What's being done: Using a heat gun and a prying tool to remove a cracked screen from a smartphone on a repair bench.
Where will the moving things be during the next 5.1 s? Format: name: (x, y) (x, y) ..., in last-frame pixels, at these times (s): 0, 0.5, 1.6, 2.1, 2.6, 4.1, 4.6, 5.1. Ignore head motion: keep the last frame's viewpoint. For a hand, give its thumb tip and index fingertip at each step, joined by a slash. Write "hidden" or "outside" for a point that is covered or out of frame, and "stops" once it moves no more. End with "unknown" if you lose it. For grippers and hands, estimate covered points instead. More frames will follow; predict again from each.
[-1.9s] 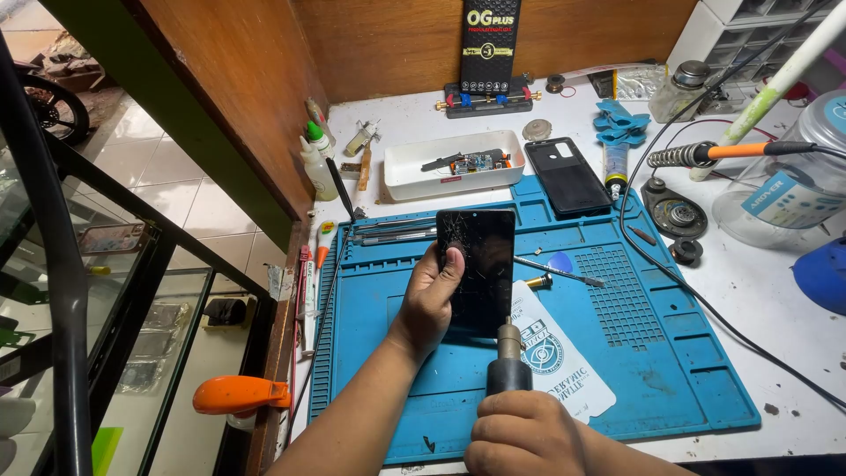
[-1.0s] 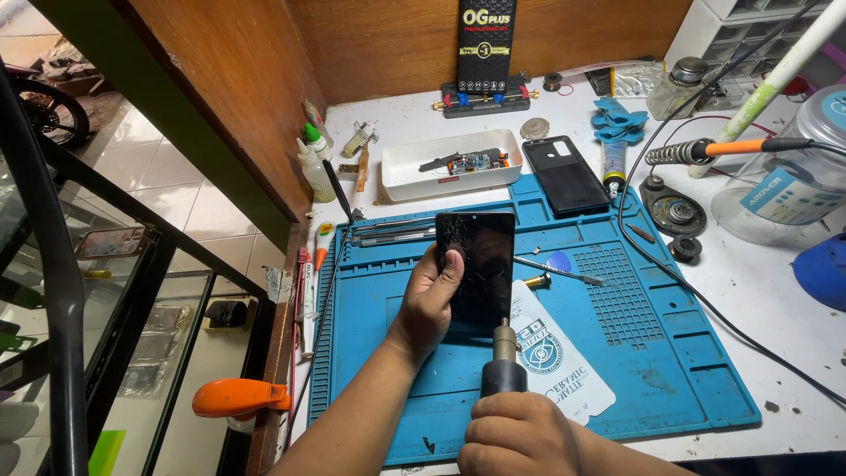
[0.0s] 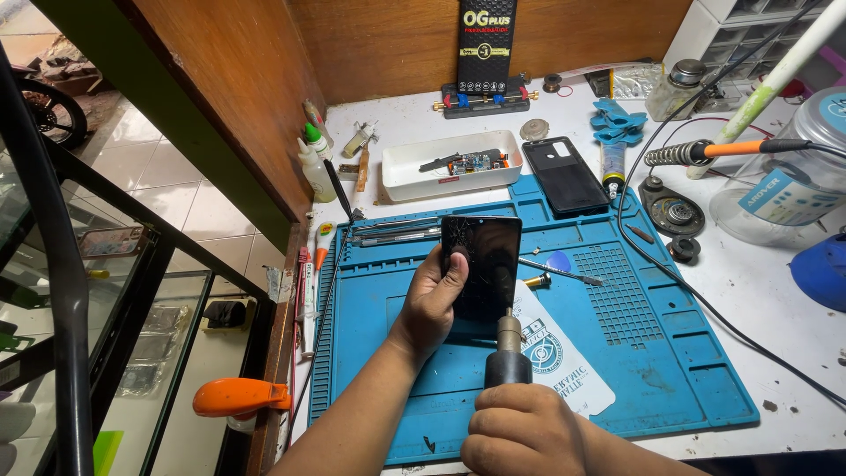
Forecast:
black smartphone with cracked screen: (480, 275) (482, 276) (484, 278) (475, 269) (483, 278) (468, 267) (470, 261) (474, 268)
heat gun with black hose: (509, 373) (511, 369) (512, 367) (533, 372) (529, 375) (543, 319) (540, 256) (539, 219)
left hand: (461, 259)/(467, 277) (462, 259)/(470, 277) (466, 263)/(475, 277) (449, 250)/(470, 261) (460, 258)/(477, 274) (442, 226)/(457, 219) (442, 230)/(444, 228) (445, 229)/(442, 228)
right hand: (458, 459)/(474, 458) (460, 460)/(477, 456) (460, 463)/(480, 458) (515, 467)/(497, 428) (515, 470)/(495, 441) (472, 312)/(494, 321) (492, 212)/(513, 249) (504, 165)/(518, 197)

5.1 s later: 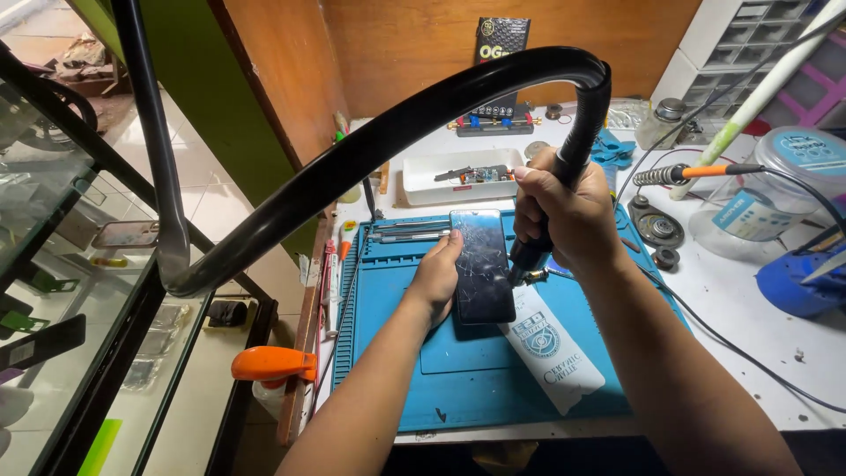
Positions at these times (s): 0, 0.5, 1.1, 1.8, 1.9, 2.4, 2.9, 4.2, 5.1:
heat gun with black hose: (545, 216) (555, 206) (560, 226) (553, 208) (549, 205) (540, 188) (536, 176) (523, 173) (526, 174)
left hand: (458, 231)/(453, 232) (466, 243)/(470, 244) (480, 248)/(473, 242) (472, 250)/(465, 243) (478, 249)/(472, 241) (475, 251)/(470, 244) (477, 251)/(474, 244) (481, 249)/(478, 242) (483, 251)/(481, 245)
right hand: (518, 172)/(529, 197) (528, 157)/(536, 182) (537, 179)/(543, 209) (535, 158)/(541, 186) (533, 157)/(537, 183) (524, 140)/(529, 165) (522, 126)/(526, 148) (510, 125)/(513, 142) (514, 124)/(515, 143)

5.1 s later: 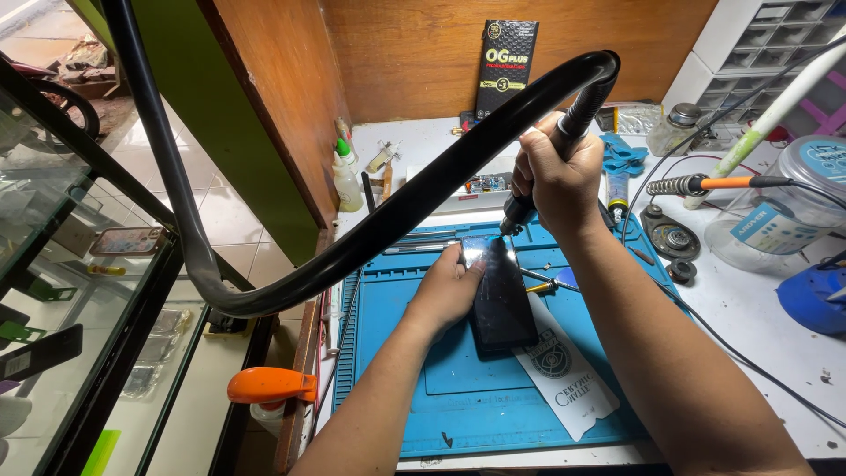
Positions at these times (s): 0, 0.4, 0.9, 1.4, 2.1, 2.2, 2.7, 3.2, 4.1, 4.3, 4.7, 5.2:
heat gun with black hose: (535, 185) (548, 198) (561, 227) (577, 260) (576, 296) (571, 296) (552, 300) (537, 304) (542, 304) (539, 304) (533, 302) (529, 299)
left hand: (489, 264)/(486, 256) (489, 263)/(485, 255) (483, 263)/(478, 256) (478, 260)/(471, 257) (474, 256)/(475, 281) (469, 257)/(470, 281) (434, 282)/(439, 299) (434, 286)/(440, 301) (434, 291)/(442, 302) stops
right hand: (522, 133)/(523, 153) (534, 148)/(538, 169) (546, 175)/(547, 203) (564, 204)/(565, 232) (570, 248)/(571, 287) (565, 250)/(567, 294) (542, 251)/(549, 302) (516, 258)/(523, 308) (522, 263)/(532, 309) (520, 262)/(527, 311) (513, 260)/(522, 309) (508, 254)/(514, 303)

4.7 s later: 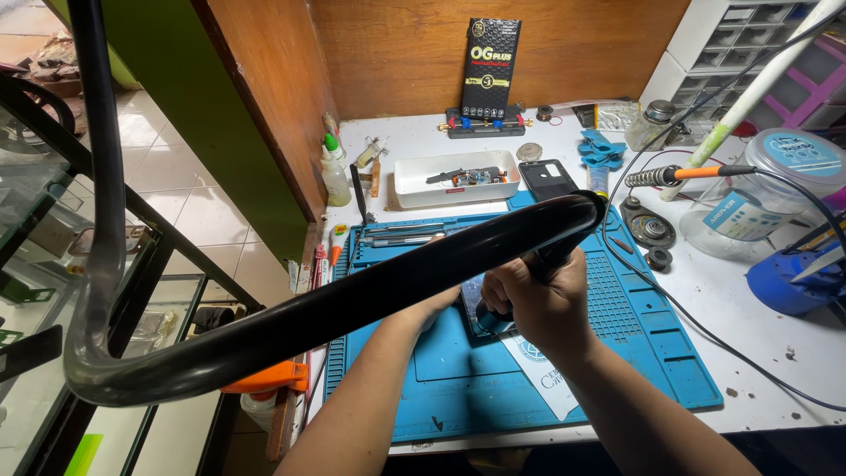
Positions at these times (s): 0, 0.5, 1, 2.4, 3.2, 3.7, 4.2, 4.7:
black smartphone with cracked screen: (473, 286) (471, 285) (471, 284) (478, 281) (495, 295) (499, 306) (499, 298) (495, 300)
heat gun with black hose: (513, 292) (509, 289) (507, 284) (515, 296) (515, 288) (524, 295) (530, 302) (539, 277)
left hand: (421, 291)/(430, 300) (421, 291)/(430, 298) (421, 291)/(431, 296) (421, 289)/(431, 289) (448, 242)/(458, 242) (461, 249)/(464, 277) (456, 254)/(466, 269) (452, 259)/(462, 273)
right hand: (493, 252)/(503, 299) (488, 246)/(495, 293) (489, 239)/(493, 283) (502, 255)/(491, 290) (517, 235)/(504, 271) (541, 229)/(530, 263) (549, 240)/(531, 267) (525, 233)/(532, 250)

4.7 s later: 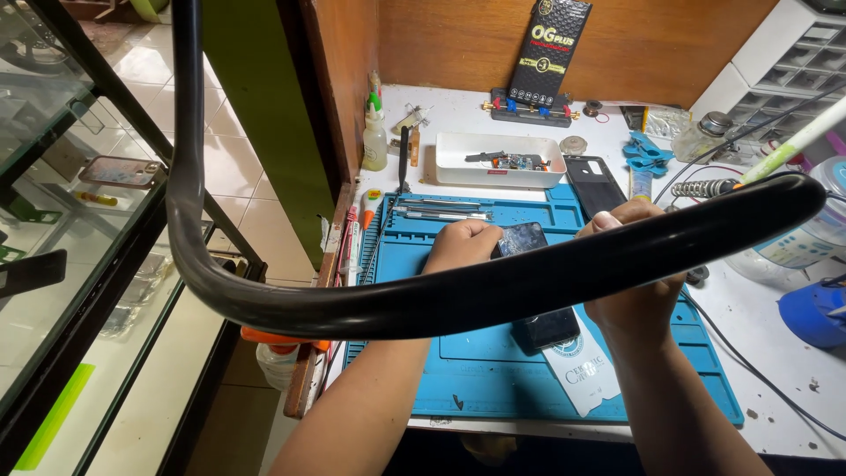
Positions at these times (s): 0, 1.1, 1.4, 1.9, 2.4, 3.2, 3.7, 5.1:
heat gun with black hose: (611, 266) (592, 237) (592, 234) (589, 229) (585, 223) (583, 220) (583, 239) (600, 279)
left hand: (498, 238)/(506, 254) (498, 227)/(490, 252) (499, 226)/(491, 252) (500, 234)/(498, 248) (495, 235)/(492, 252) (495, 232)/(489, 254) (499, 230)/(490, 254) (492, 234)/(481, 258)
right hand: (603, 219)/(607, 237) (586, 195)/(599, 213) (584, 193)/(601, 209) (587, 191)/(599, 209) (582, 182)/(597, 197) (577, 174)/(594, 191) (575, 195)/(586, 217) (594, 244)/(601, 267)

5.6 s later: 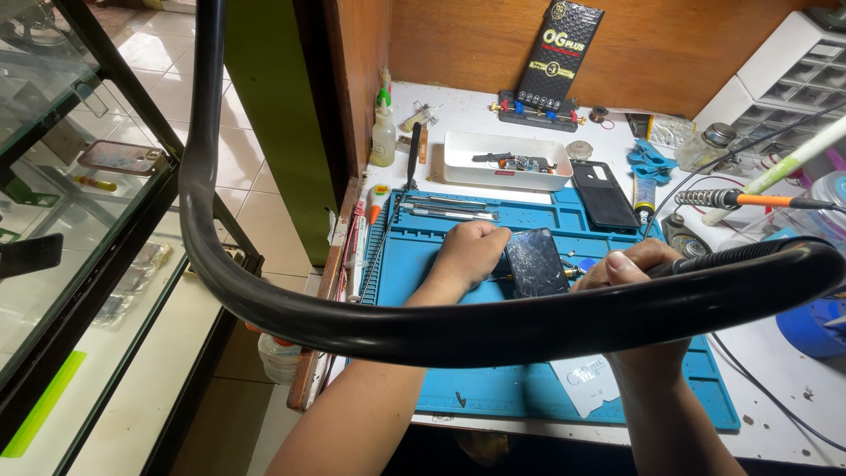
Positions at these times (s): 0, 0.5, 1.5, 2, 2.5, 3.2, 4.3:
heat gun with black hose: (620, 291) (618, 306) (622, 338) (609, 313) (596, 287) (586, 243) (590, 223)
right hand: (612, 256)/(624, 288) (619, 270)/(633, 305) (639, 301)/(647, 329) (624, 268)/(624, 318) (618, 241)/(628, 269) (603, 195)/(614, 215) (577, 172)/(582, 188)

